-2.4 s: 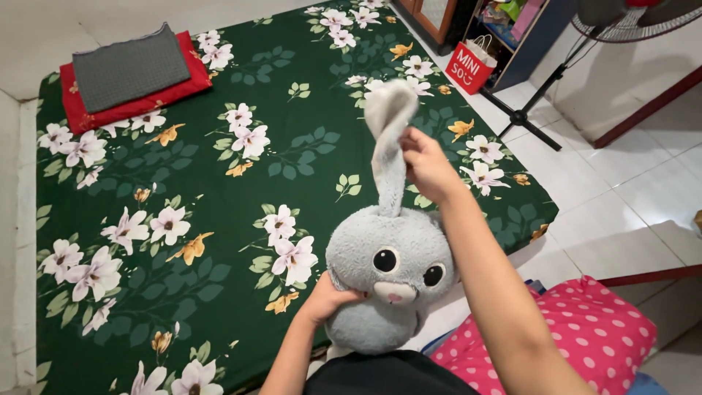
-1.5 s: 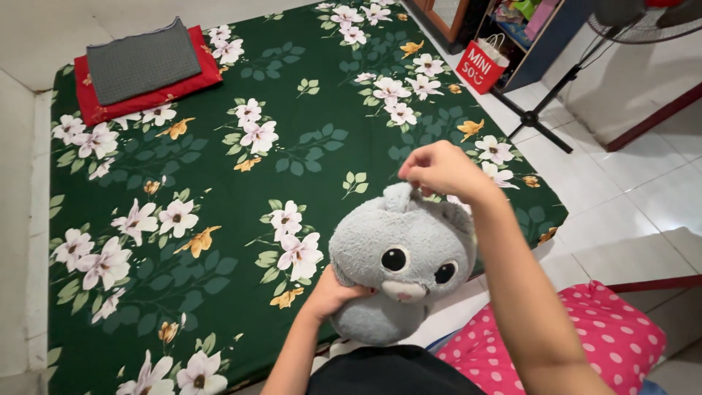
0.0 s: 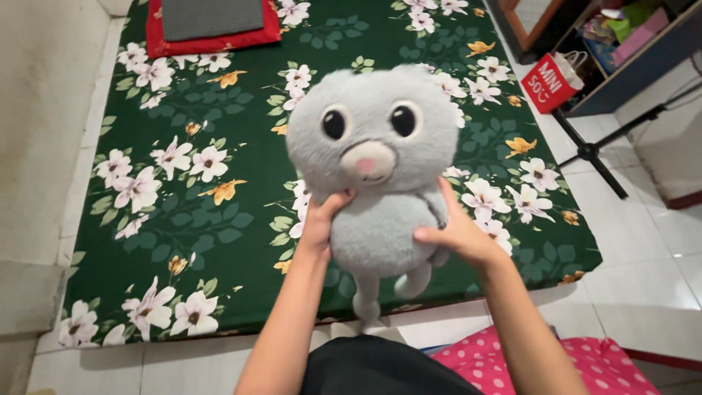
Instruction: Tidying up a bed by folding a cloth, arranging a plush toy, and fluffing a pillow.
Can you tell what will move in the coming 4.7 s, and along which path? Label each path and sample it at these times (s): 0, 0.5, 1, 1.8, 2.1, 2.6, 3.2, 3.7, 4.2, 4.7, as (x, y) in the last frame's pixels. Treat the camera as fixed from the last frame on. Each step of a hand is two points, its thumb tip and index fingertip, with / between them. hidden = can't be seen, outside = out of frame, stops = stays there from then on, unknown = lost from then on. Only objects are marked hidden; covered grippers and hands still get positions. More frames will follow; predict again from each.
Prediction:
gray plush bunny: (378, 192) (300, 168) (200, 140) (34, 148) outside outside outside outside outside outside
left hand: (349, 196)/(348, 175) (188, 194)/(186, 172) (104, 206)/(125, 208) (12, 204)/(0, 177) outside outside outside outside outside outside
right hand: (425, 228)/(432, 178) (340, 203)/(345, 170) (240, 185)/(251, 155) (104, 161)/(121, 147) outside/(24, 158) outside outside outside outside outside

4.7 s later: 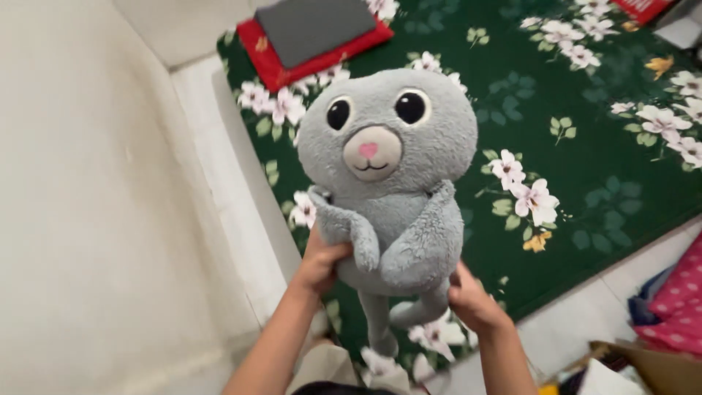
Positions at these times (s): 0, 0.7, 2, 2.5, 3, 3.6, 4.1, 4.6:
gray plush bunny: (386, 195) (337, 137) (311, 58) (353, 83) (339, 37) (371, 53) (361, 68) (351, 43)
left hand: (354, 250)/(346, 209) (325, 185)/(302, 145) (278, 106)/(268, 52) (252, 121)/(262, 90) (244, 88)/(249, 64) (251, 82)/(254, 58) unknown
right hand: (445, 297)/(433, 253) (402, 230)/(399, 224) (322, 79)/(339, 70) (357, 94)/(371, 85) (350, 57)/(364, 51) (379, 65)/(392, 55) (367, 70)/(376, 65) (350, 42)/(357, 38)

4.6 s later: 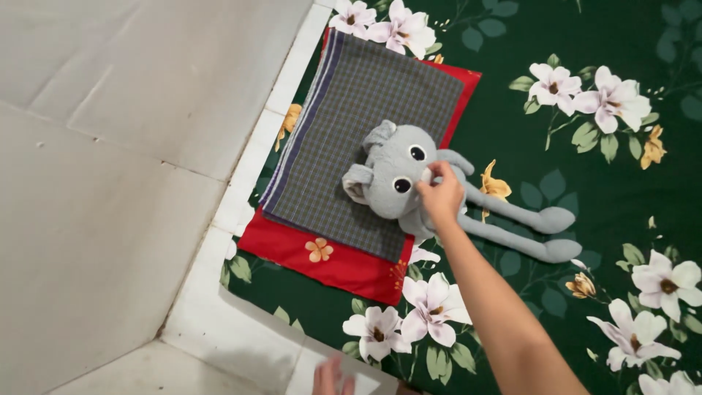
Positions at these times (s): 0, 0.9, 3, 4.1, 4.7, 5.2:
gray plush bunny: (420, 184) (408, 202) (431, 176) (401, 127) stops
right hand: (417, 182)/(426, 169) (404, 256)/(422, 240) (438, 373)/(443, 365) outside outside outside

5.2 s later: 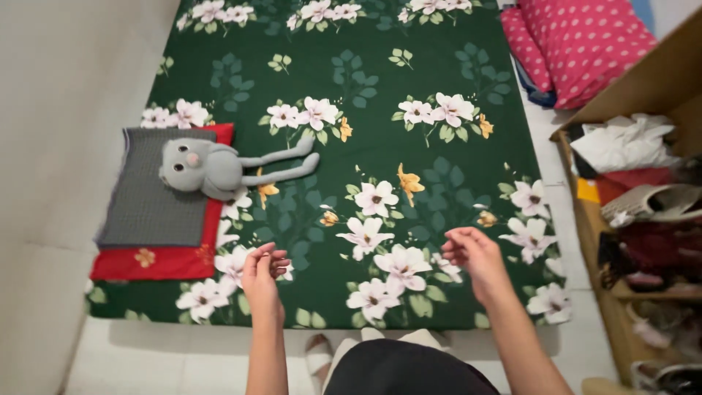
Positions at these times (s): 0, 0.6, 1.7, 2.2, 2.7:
left hand: (266, 255)/(272, 246) (436, 239)/(441, 234) (492, 209)/(488, 204) (533, 176)/(528, 171) (572, 134)/(567, 129)
right hand: (456, 235)/(450, 236) (590, 230)/(582, 233) (685, 126)/(674, 133) outside outside

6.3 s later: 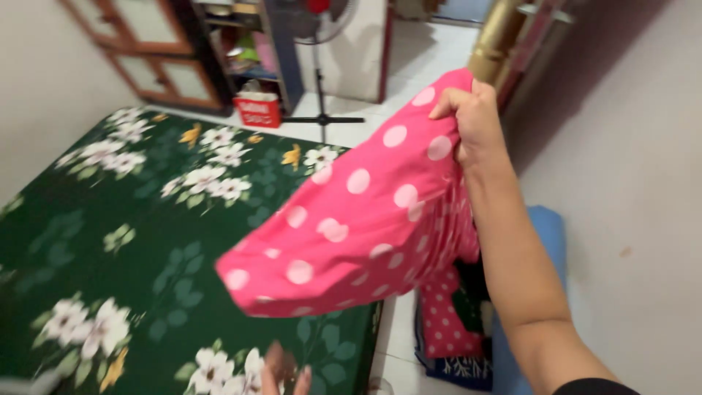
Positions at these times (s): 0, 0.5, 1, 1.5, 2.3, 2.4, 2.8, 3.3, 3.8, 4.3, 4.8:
long pink polka-dot pillow: (367, 219) (153, 386) outside outside outside outside outside (105, 358) (230, 323) (252, 320) (258, 320)
left hand: (300, 364)/(263, 341) outside outside outside outside outside outside outside outside outside outside
right hand: (441, 111)/(448, 103) (301, 142)/(294, 141) (201, 176)/(211, 157) (117, 337)/(122, 243) (136, 226)/(155, 248) (127, 225)/(138, 255) (139, 204)/(133, 235) (209, 280)/(188, 287) (265, 227)/(282, 221) (306, 295)/(301, 280) (306, 294)/(298, 288)

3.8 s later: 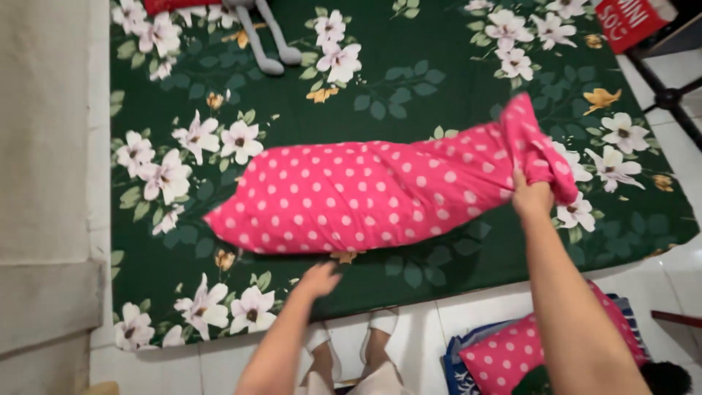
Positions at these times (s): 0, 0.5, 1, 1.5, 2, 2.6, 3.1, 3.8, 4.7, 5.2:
long pink polka-dot pillow: (389, 195) (395, 204) (396, 206) (394, 205) (363, 217) (381, 248) (351, 239) (364, 257) (384, 220) (394, 223)
left hand: (340, 274)/(335, 262) (274, 263)/(271, 252) (289, 223)/(286, 220) (269, 244)/(269, 242) (263, 193)/(253, 203) (225, 208)/(217, 215) (211, 197)/(203, 207) (231, 235)/(231, 234) (263, 221)/(240, 218) (256, 230)/(257, 220)
right hand: (513, 174)/(527, 185) (444, 242)/(455, 228) (443, 240)/(445, 228) (461, 237)/(459, 233) (488, 206)/(485, 205) (490, 217)/(483, 216) (456, 254)/(461, 247) (432, 183)/(437, 185) (406, 206)/(424, 201) (427, 203)/(425, 196)

